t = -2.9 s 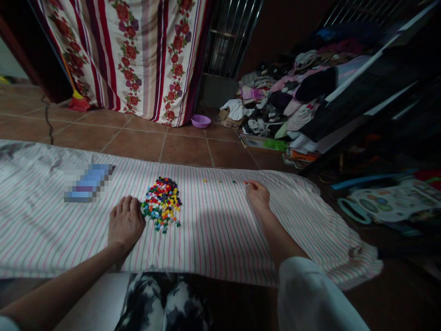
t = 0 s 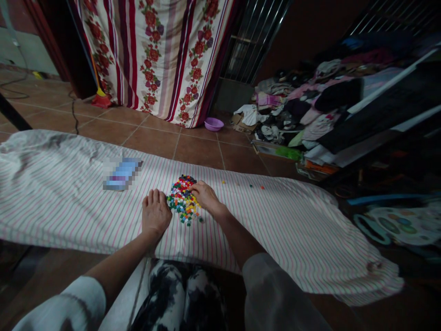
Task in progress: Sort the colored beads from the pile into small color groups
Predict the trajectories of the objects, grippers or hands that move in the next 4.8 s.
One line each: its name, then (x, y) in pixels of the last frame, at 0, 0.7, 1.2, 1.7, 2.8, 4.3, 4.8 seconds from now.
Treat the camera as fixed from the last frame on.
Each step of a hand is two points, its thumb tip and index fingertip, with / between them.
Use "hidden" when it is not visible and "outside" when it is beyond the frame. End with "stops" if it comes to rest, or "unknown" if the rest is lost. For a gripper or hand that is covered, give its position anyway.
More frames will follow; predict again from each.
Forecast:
dark green bead: hidden hidden hidden hidden hidden (231, 194) (253, 189)
right hand: (193, 191)/(188, 191) (189, 188)/(183, 187) (182, 185)/(180, 187) (182, 186)/(179, 186) (191, 192)/(187, 190) (231, 196)/(227, 193) (254, 192)/(251, 190)

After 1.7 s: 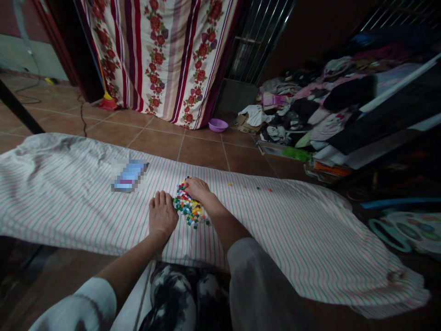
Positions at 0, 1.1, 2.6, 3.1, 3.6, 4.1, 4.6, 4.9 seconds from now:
dark green bead: hidden hidden (236, 196) (259, 192) stops
right hand: (188, 188)/(185, 188) (197, 194)/(193, 192) (238, 199)/(234, 195) (261, 195)/(259, 192) (260, 192)/(260, 189) (260, 192)/(261, 187) (215, 208)/(210, 205) (203, 213)/(194, 210)

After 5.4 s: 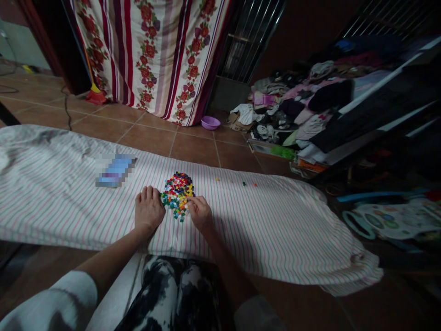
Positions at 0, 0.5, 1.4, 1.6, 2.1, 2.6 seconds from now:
left hand: (159, 198)/(158, 193) (159, 199)/(159, 194) (159, 199)/(159, 194) (159, 200)/(159, 193) (158, 200)/(158, 194) (155, 203)/(159, 204)

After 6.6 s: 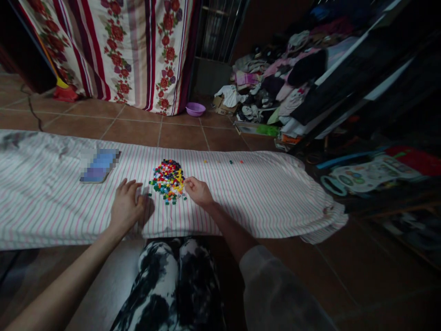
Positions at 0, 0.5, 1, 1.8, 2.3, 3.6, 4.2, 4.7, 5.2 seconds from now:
pale beige bead: (185, 181) (216, 168) (220, 163) stops
left hand: (141, 194)/(143, 186) (143, 194)/(142, 187) (143, 193)/(141, 187) (142, 193)/(140, 187) (143, 192)/(141, 187) (170, 202)/(157, 184) (168, 199)/(158, 183) (168, 199)/(163, 183) (168, 199)/(162, 183)
right hand: (186, 186)/(184, 185) (217, 171)/(214, 171) (221, 163)/(220, 165) (222, 165)/(221, 163) (193, 185)/(193, 182) (183, 201)/(183, 197) (181, 203)/(178, 200) (184, 187)/(179, 182) (179, 177)/(175, 177)

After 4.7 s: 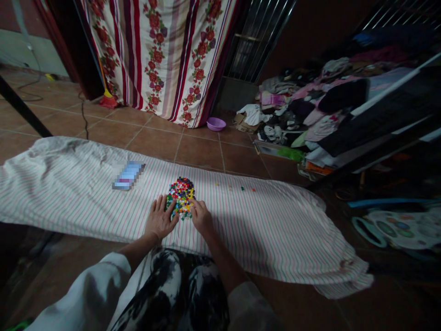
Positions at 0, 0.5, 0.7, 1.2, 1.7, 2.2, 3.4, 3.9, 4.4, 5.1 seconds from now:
gray-blue bead: hidden hidden hidden hidden (188, 194) (217, 204) stops
right hand: (193, 207)/(189, 200) (190, 197)/(187, 195) (187, 197)/(183, 194) (182, 196)/(181, 197) (187, 196)/(187, 197) (220, 205)/(219, 207) (218, 205)/(217, 207) (217, 204)/(216, 206) (205, 212)/(201, 211) (192, 207)/(187, 206)

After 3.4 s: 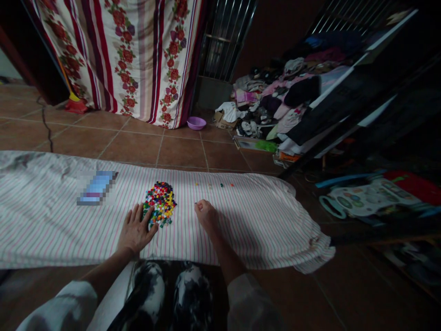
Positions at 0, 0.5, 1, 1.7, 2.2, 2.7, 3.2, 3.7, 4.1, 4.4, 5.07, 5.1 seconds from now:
right hand: (198, 205)/(197, 207) (197, 204)/(197, 206) (185, 214)/(182, 214) (171, 211)/(166, 211) (165, 212)/(164, 212) (169, 204)/(165, 202) (168, 202)/(166, 201) (167, 201)/(163, 197) (165, 199)/(161, 197) (163, 199)/(160, 198) (204, 204)/(200, 201) (206, 204)/(201, 201)

